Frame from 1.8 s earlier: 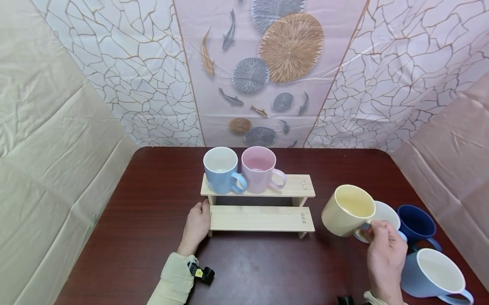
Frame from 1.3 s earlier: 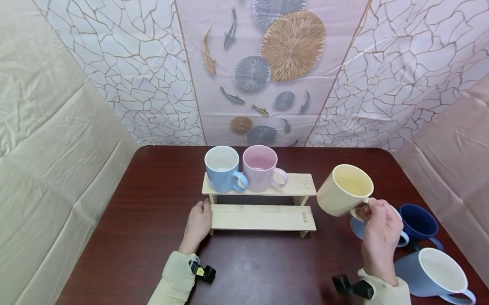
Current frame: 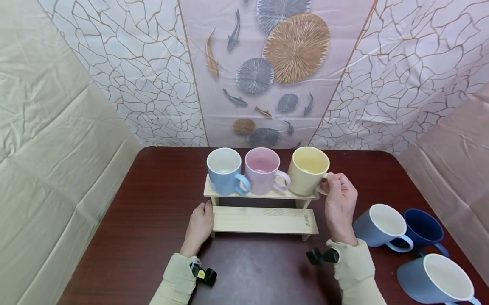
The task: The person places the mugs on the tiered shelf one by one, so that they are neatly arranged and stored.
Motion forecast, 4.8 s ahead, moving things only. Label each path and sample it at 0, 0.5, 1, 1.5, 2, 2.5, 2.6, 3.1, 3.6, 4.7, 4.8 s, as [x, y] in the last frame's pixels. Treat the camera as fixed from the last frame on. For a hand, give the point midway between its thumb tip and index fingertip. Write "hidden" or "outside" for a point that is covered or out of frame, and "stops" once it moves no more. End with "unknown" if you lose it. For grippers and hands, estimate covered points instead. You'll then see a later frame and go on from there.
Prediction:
right hand: [332, 179] [324, 178] [324, 180] [329, 178] [377, 201] [403, 224] [404, 226] [399, 229] [395, 234] [401, 236] [400, 236]

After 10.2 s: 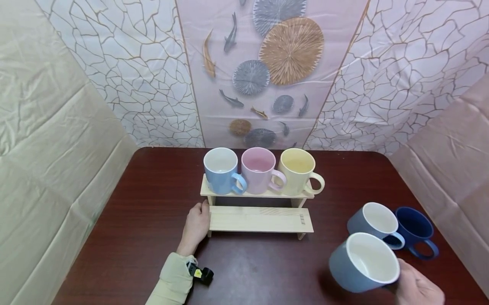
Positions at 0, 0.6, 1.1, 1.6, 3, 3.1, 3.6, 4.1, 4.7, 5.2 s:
light blue mug with white inside: [364, 263] [284, 241] [249, 224] [227, 216] [224, 212] stops
right hand: [385, 258] [311, 239] [277, 223] [254, 215] [250, 208] [250, 208] [249, 212] [247, 214] [245, 218] [244, 219]

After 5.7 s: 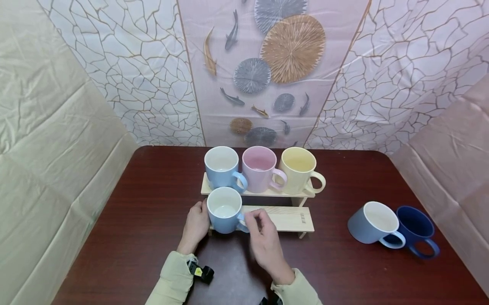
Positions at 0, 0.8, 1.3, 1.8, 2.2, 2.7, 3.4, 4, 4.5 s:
right hand: [252, 214] [395, 212] [428, 229] [444, 243] [439, 243] [426, 244] [415, 240] [414, 241] [418, 244]

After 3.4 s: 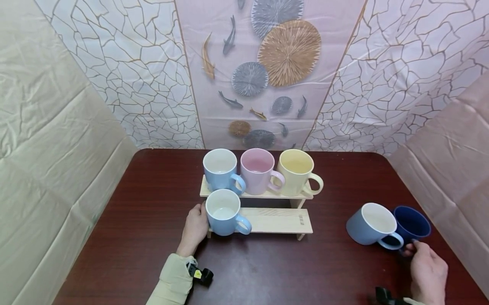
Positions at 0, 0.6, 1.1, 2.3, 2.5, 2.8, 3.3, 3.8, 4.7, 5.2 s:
navy blue mug: [410, 225] [411, 226] [413, 228] [432, 230] [435, 228] [441, 225] [422, 217] [377, 217] [294, 215] [279, 214]
right hand: [413, 241] [412, 242] [416, 245] [446, 254] unknown

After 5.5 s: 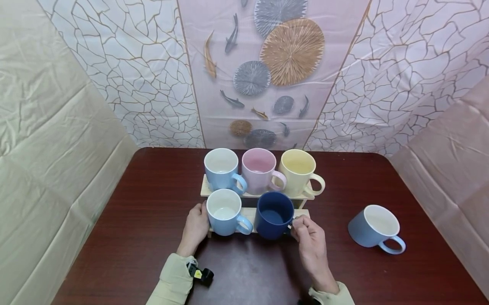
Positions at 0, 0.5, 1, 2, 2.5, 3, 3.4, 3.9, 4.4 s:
navy blue mug: [274, 215] [268, 215] [266, 214] [261, 213] stops
right hand: [299, 225] [291, 223] [289, 222] [284, 222] [284, 220] [341, 214] [415, 220] [414, 224] [402, 227]

